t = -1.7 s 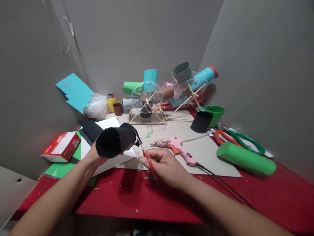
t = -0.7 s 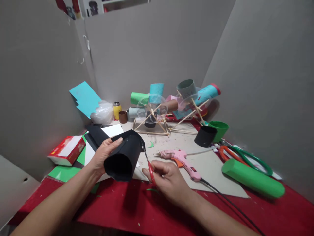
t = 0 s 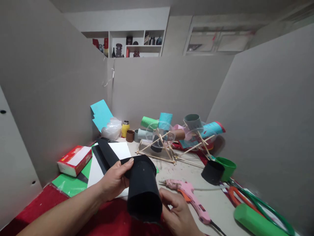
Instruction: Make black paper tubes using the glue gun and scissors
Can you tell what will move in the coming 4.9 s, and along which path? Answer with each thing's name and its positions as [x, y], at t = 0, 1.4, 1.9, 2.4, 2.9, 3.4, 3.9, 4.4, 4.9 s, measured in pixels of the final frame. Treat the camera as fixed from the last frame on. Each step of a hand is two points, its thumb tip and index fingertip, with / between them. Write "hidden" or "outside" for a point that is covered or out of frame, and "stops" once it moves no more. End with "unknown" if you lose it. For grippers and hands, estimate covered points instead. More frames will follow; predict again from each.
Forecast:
black paper tube with end cap: [143, 187] hidden hidden hidden [132, 180] [131, 178] [131, 175] [128, 164] [130, 156]
small red-handled scissors: hidden [159, 195] [159, 195] [158, 195] [159, 195] [159, 194] [158, 194] [158, 194] [151, 202]
right hand: [152, 196]/[164, 211] [151, 199]/[163, 213] [151, 200]/[167, 213] [150, 202]/[166, 214] [151, 199]/[169, 213] [150, 199]/[166, 211] [150, 197]/[166, 212] [150, 196]/[167, 210] [158, 210]/[162, 213]

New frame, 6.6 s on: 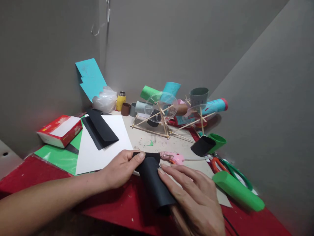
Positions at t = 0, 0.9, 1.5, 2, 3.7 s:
black paper tube with end cap: [154, 182] [155, 181] [144, 171] [138, 199] [152, 169]
pink hot glue gun: [174, 158] [174, 158] [177, 160] [182, 159] hidden
left hand: [147, 153]/[153, 168] [150, 156]/[151, 166] [145, 158]/[143, 166] [147, 170]/[145, 177] [141, 190]/[157, 170]
right hand: [172, 190]/[159, 172] [164, 185]/[156, 168] [182, 167]/[184, 161] [189, 167]/[185, 165] unknown

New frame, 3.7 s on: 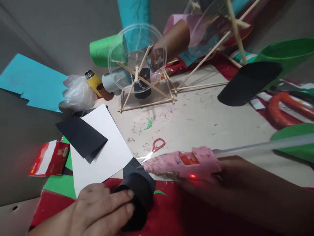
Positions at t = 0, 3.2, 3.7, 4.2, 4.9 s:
black paper tube with end cap: [134, 195] [133, 193] [134, 193] [134, 193] [148, 212]
pink hot glue gun: hidden hidden hidden [196, 172] [196, 155]
left hand: outside/[132, 210] [123, 210]/[132, 209] [124, 217]/[133, 206] [127, 226]/[130, 206] outside/[153, 199]

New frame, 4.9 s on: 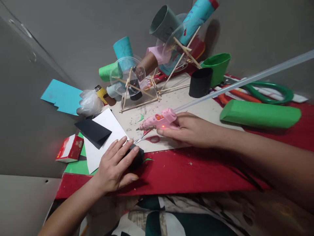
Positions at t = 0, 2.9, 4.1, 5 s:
black paper tube with end cap: [136, 157] [136, 174] [125, 165] [125, 151]
pink hot glue gun: [161, 121] hidden hidden [168, 126]
left hand: [138, 179]/[138, 148] [127, 151]/[134, 146] [124, 146]/[127, 139] [116, 144]/[117, 138]

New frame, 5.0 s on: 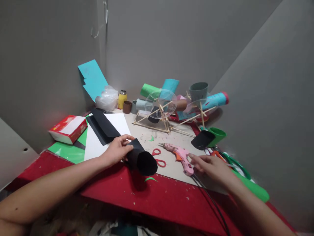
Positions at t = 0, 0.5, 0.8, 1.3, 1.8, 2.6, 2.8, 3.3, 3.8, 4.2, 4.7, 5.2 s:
black paper tube with end cap: [141, 158] [145, 167] [146, 171] [145, 173] [145, 176] [144, 172] [148, 165] [152, 169] [152, 165] [159, 156] [148, 153] [154, 211]
left hand: [135, 147]/[136, 142] [139, 151]/[141, 147] [142, 154]/[145, 157] [143, 153]/[134, 167] [144, 155]/[143, 169] [143, 152]/[143, 165] [138, 146]/[145, 155] [142, 153]/[152, 149] [143, 153]/[152, 146] [141, 147]/[144, 138] [139, 143]/[137, 154] [148, 157]/[146, 164]
right hand: [187, 154]/[193, 165] [158, 170]/[152, 158] [157, 167]/[148, 161] [154, 166]/[146, 163] [151, 165]/[146, 163] [153, 166]/[144, 160] [159, 170]/[152, 153] [162, 167]/[153, 159] [162, 164]/[152, 156] [164, 159]/[159, 163] [154, 155]/[151, 161] [149, 174]/[140, 164]

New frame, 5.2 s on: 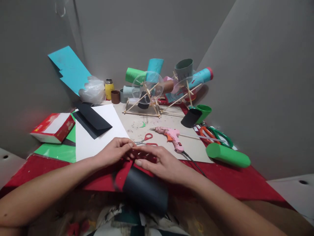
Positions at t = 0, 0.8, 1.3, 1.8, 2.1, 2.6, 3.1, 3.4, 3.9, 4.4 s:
black paper tube with end cap: [146, 191] [149, 210] [156, 230] [159, 191] [158, 173] [157, 151] [160, 154] [158, 144] [148, 135] [141, 134]
left hand: [137, 143]/[137, 151] [145, 195]/[151, 189] [155, 200]/[156, 193] [149, 165]/[151, 158] [146, 151]/[148, 145] [141, 134]/[142, 128] [139, 135]/[141, 131] [130, 133]/[131, 128] [141, 142]/[141, 132] [130, 130]/[133, 132]
right hand: [138, 160]/[130, 152] [151, 205]/[144, 193] [162, 211]/[152, 200] [175, 191]/[175, 170] [172, 184]/[181, 157] [151, 173]/[174, 146] [164, 162]/[159, 166] [162, 154]/[155, 164] [153, 145]/[146, 162] [154, 140]/[147, 164]

